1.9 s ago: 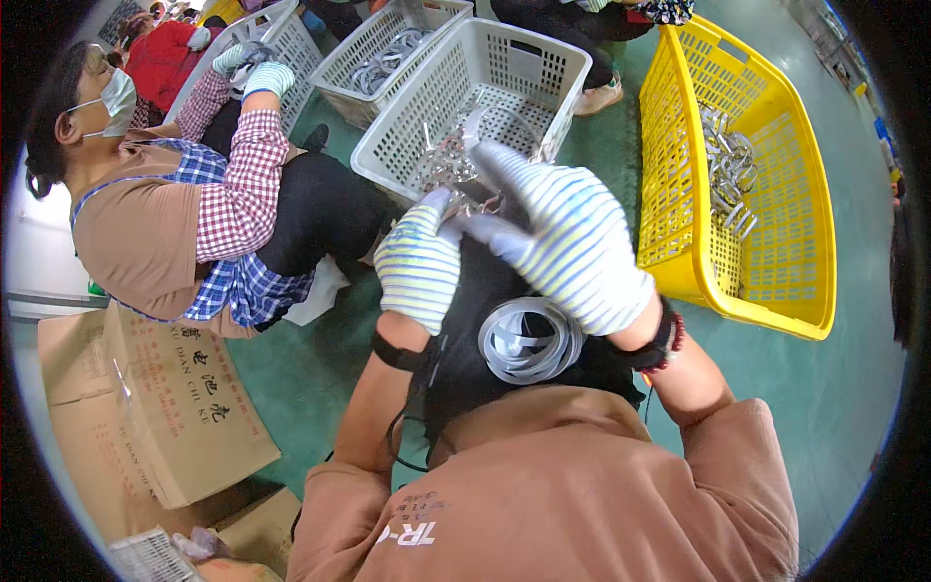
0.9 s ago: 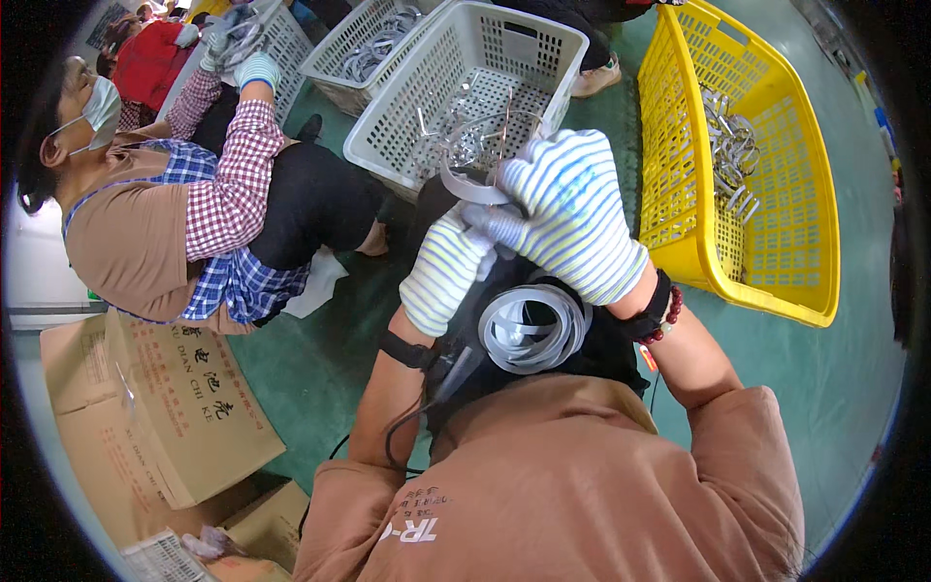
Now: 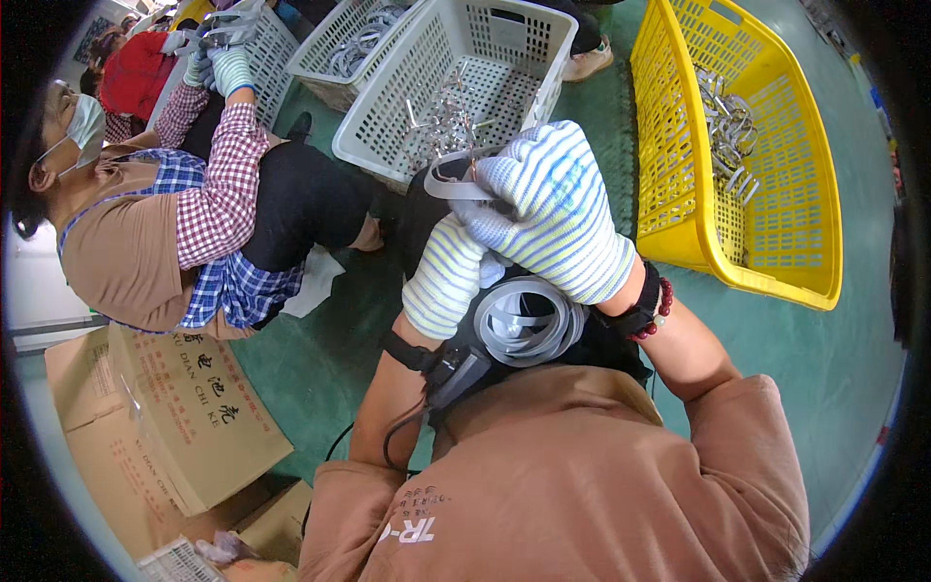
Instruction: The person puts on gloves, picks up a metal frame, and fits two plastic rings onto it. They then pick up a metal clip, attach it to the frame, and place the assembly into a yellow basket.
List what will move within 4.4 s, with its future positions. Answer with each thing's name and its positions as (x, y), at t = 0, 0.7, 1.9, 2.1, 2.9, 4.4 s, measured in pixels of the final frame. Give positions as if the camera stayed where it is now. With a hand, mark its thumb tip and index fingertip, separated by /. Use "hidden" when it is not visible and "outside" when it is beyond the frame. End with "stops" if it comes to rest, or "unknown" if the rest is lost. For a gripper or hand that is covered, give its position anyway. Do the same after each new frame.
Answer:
wavy metal wire frame: (468, 196) (444, 203) (430, 191) (397, 186) (481, 219) (466, 199)
gray ring: (468, 175) (449, 192) (423, 173) (390, 171) (463, 221) (464, 205)
gray ring: hidden hidden (521, 239) (501, 209) (503, 139) (467, 144)
left hand: (498, 203)/(513, 203) (458, 209)/(492, 235) (465, 185)/(492, 177) (429, 176)/(451, 160) (473, 250)/(483, 241) (487, 218)/(504, 228)
right hand: (476, 215)/(479, 170) (504, 212)/(500, 153) (503, 211)/(505, 198) (538, 201)/(535, 179) (535, 149)/(519, 131) (524, 154)/(503, 110)

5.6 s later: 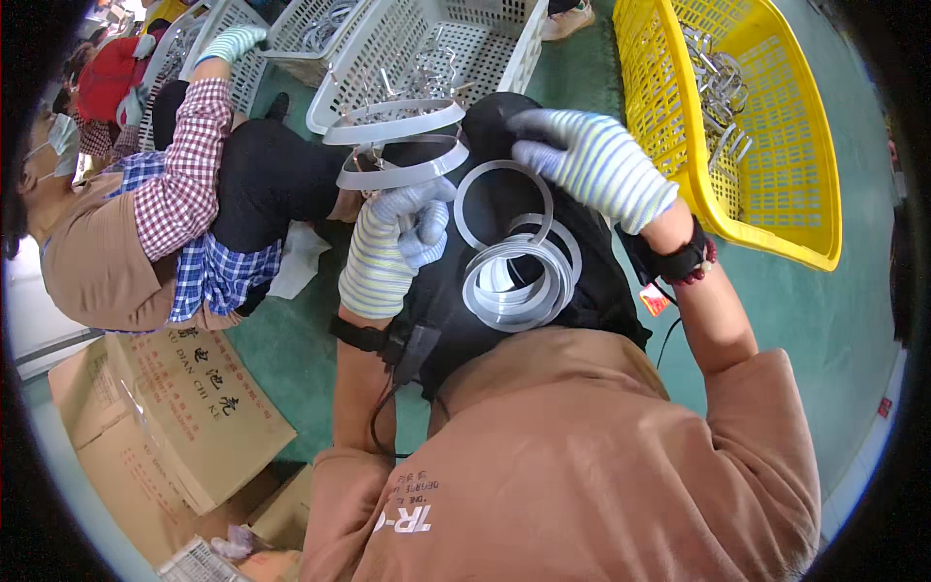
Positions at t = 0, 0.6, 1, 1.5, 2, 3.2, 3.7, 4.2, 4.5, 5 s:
wavy metal wire frame: (396, 157) (399, 149) (466, 178) (453, 178) (431, 217) (785, 64) (739, 144) hidden hidden hidden
gray ring: (403, 163) (398, 162) (448, 183) (433, 183) (437, 248) (785, 60) (740, 147) hidden hidden hidden
gray ring: (394, 121) (397, 113) (479, 153) (457, 151) (436, 198) (783, 45) (744, 140) hidden hidden hidden
gray ring: (503, 208) (500, 109) (507, 68) (486, 110) (445, 144) (783, 31) (749, 134) hidden hidden hidden
left hand: (426, 185)/(446, 189) (430, 163)/(445, 171) (414, 240)/(419, 233) (407, 277)/(408, 263) (437, 247)/(466, 254) (488, 133)/(492, 113) (469, 149)/(478, 129) (447, 132)/(456, 123) (381, 117)/(400, 108) (374, 77)/(384, 81)
right hand: (521, 156)/(517, 123) (535, 72)/(535, 63) (525, 58)/(519, 51) (536, 185)/(511, 91) (564, 175)/(540, 97) (784, 94)/(784, 110) (716, 175)/(725, 180) (700, 63)/(699, 70) (512, 238)/(513, 215) (504, 217)/(493, 189)

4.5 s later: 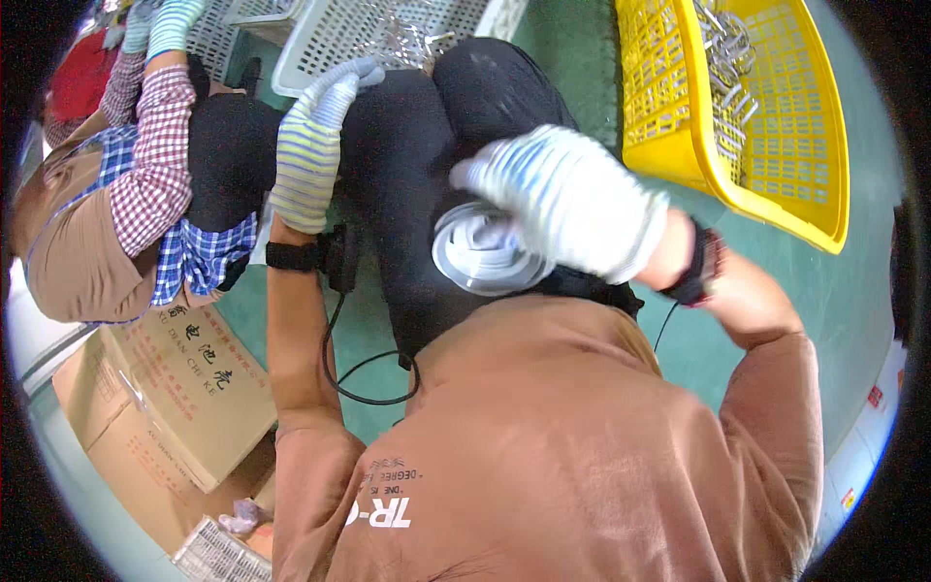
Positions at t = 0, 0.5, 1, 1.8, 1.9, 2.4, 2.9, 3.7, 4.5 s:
wavy metal wire frame: hidden hidden (426, 56) (392, 14) (431, 9) (429, 67) (418, 71) (401, 77) (370, 75)
gray ring: hidden (454, 212) (439, 178) (406, 76) (423, 38) (419, 78) (502, 83) (485, 82) (490, 64)
gray ring: hidden hidden (439, 178) (406, 76) (423, 38) (419, 78) (502, 83) (485, 82) (481, 72)
left hand: (348, 85)/(370, 74) (347, 42)/(359, 45) (435, 70)/(431, 62) outside outside (452, 76)/(500, 93) (450, 58)/(474, 77) (449, 85)/(454, 96) (442, 72)/(447, 69)
right hand: (488, 210)/(489, 185) (482, 186)/(470, 156) (470, 148)/(464, 137) (413, 28)/(406, 41) outside/(436, 15) outside/(419, 30) (528, 54)/(538, 81) (530, 70)/(537, 38) (518, 58)/(529, 83)

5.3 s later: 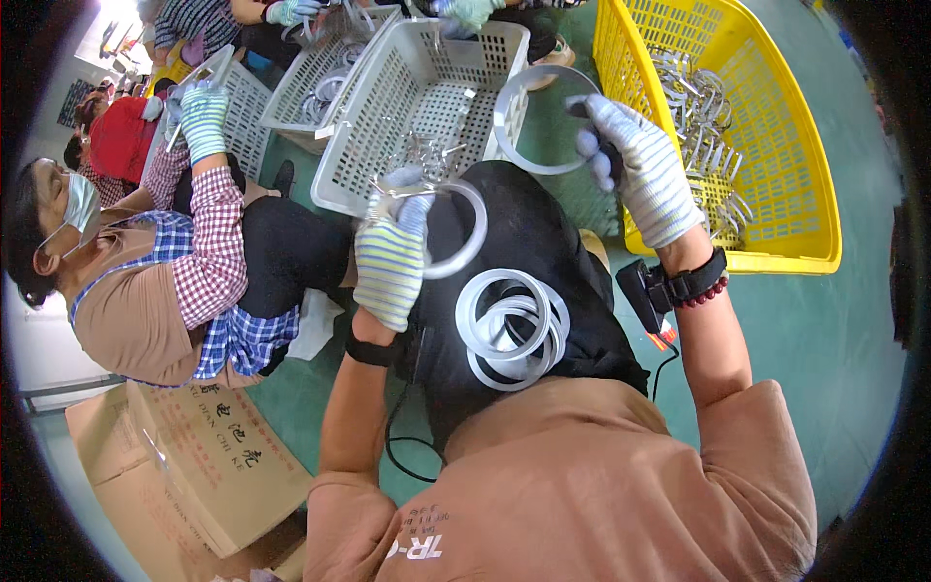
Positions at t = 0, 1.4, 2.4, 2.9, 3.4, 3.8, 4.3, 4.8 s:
wavy metal wire frame: (407, 189) (453, 193) (462, 213) (438, 187) (462, 201) (446, 203) (437, 194) (424, 211)
gray ring: (547, 119) (496, 134) (469, 188) (444, 170) (458, 191) (451, 191) (441, 196) (414, 215)
gray ring: (444, 228) (452, 232) (490, 295) (499, 266) (499, 283) (507, 281) (502, 284) (556, 143)
left hand: (429, 197)/(421, 187) (442, 212)/(425, 185) (504, 252)/(496, 219) (466, 208)/(483, 216) (494, 247)/(498, 227) (466, 222)/(489, 238) (453, 212)/(480, 233) (439, 237)/(440, 234)
right hand: (594, 104)/(571, 117) (510, 188)/(520, 140) (458, 237)/(467, 192) (488, 208)/(501, 82) (472, 230)/(479, 187) (498, 199)/(498, 118) (493, 216)/(492, 168) (592, 123)/(575, 132)

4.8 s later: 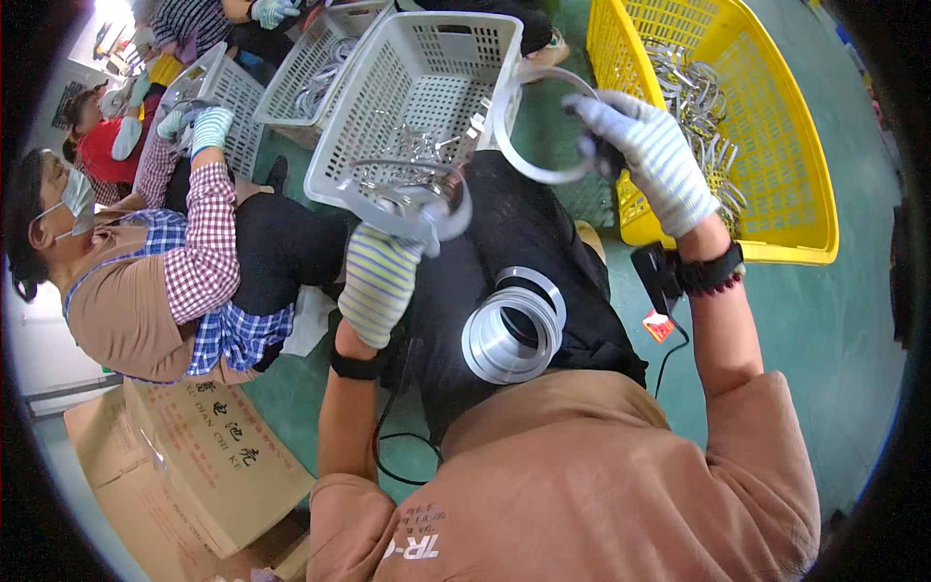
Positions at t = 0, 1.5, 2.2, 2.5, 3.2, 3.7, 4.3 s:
wavy metal wire frame: (415, 196) (443, 208) (410, 205) (392, 197) (392, 199) (404, 218) (386, 191)
gray ring: (404, 201) (438, 219) (410, 220) (395, 211) (393, 212) (406, 232) (394, 202)
gray ring: (547, 125) (453, 164) (408, 177) (390, 174) (388, 173) (401, 189) (381, 159)
gray ring: hidden hidden hidden hidden (512, 319) (495, 260) (472, 220)
gray ring: hidden hidden hidden hidden (512, 321) (495, 263) (472, 221)
left hand: (430, 222)/(431, 221) (453, 235)/(447, 231) (439, 222)/(456, 218) (422, 220)/(449, 220) (420, 222)/(446, 226) (441, 232)/(453, 224) (443, 199)/(441, 188)
right hand: (583, 104)/(566, 114) (503, 196)/(480, 162) (535, 200)/(525, 168) (520, 339)/(484, 283) (501, 284)/(505, 275) (497, 210)/(500, 201) (498, 191)/(529, 198)

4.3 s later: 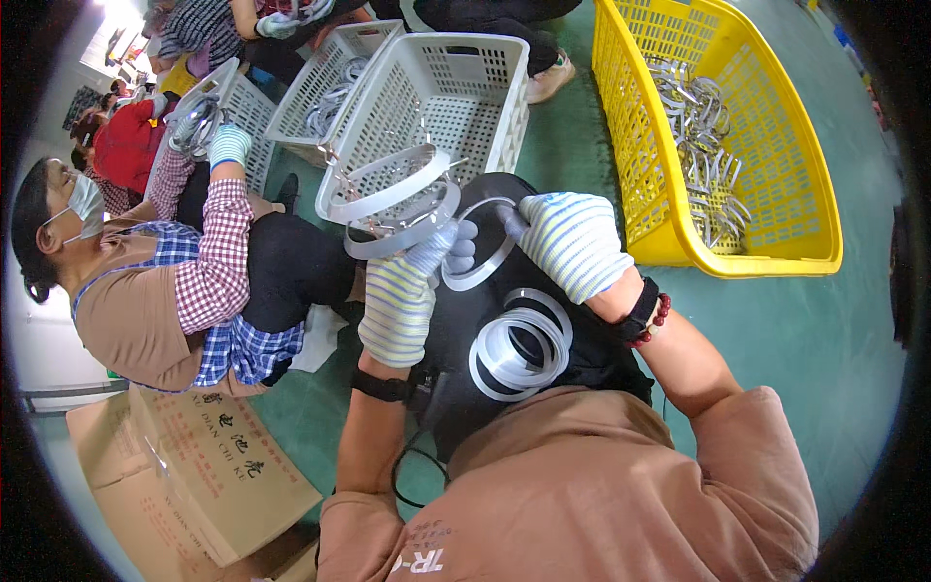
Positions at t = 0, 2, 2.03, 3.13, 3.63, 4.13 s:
wavy metal wire frame: (396, 215) (410, 232) (410, 233) (415, 240) (425, 279) (420, 297)
gray ring: (403, 226) (419, 241) (419, 242) (412, 257) (411, 292) (409, 306)
gray ring: (390, 183) (406, 207) (406, 208) (417, 224) (433, 262) (426, 277)
gray ring: (480, 243) (500, 222) (501, 222) (486, 323) (450, 205) (382, 326)
gray ring: (480, 244) (500, 224) (500, 225) (464, 286) (452, 336) (448, 354)
left hand: (451, 223)/(449, 212) (439, 233)/(460, 211) (435, 234)/(454, 213) (431, 261)/(430, 228) (417, 296)/(424, 283) (415, 318)/(415, 305)
right hand: (505, 214)/(535, 221) (529, 212)/(551, 216) (530, 215)/(551, 218) (503, 280)/(491, 270) (485, 198)/(484, 178) (419, 378)/(387, 305)

